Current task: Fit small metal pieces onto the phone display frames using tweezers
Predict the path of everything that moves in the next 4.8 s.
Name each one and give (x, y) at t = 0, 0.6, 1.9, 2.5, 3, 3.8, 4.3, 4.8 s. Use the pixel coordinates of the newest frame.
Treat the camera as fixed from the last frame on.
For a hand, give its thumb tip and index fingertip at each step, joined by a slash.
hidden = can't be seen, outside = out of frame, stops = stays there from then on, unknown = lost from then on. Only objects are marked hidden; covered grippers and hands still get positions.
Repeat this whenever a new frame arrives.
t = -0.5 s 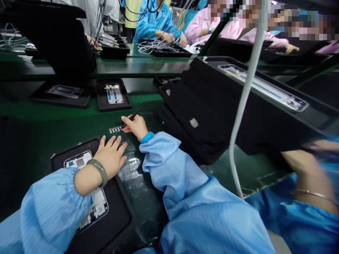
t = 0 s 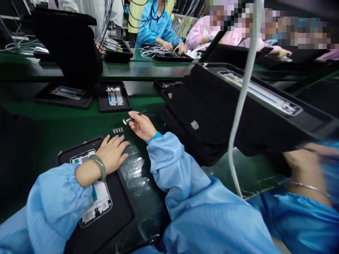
black tweezers: (136, 116) (99, 137) (90, 142) (90, 143) (90, 143) (95, 129) (91, 138) (87, 143)
small silver metal piece: (124, 121) (87, 155) (79, 157) (79, 159) (79, 160) hidden hidden hidden
left hand: (126, 152)/(128, 142) (93, 159)/(87, 168) (80, 176)/(81, 164) (80, 176)/(80, 164) (80, 177)/(81, 163) (80, 171)/(84, 160) stops
right hand: (129, 113)/(129, 116) (83, 151)/(85, 144) (78, 146)/(82, 146) (78, 146)/(81, 146) (78, 146)/(81, 147) (79, 134)/(84, 133) (80, 145)/(80, 140) (79, 147)/(77, 144)

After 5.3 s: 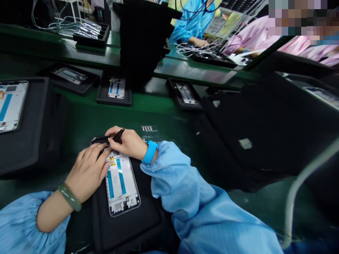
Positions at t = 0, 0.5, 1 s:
black tweezers: (117, 137) (123, 132) (119, 136)
right hand: (109, 140)/(105, 136) (112, 136)/(111, 133) (109, 139)/(107, 137)

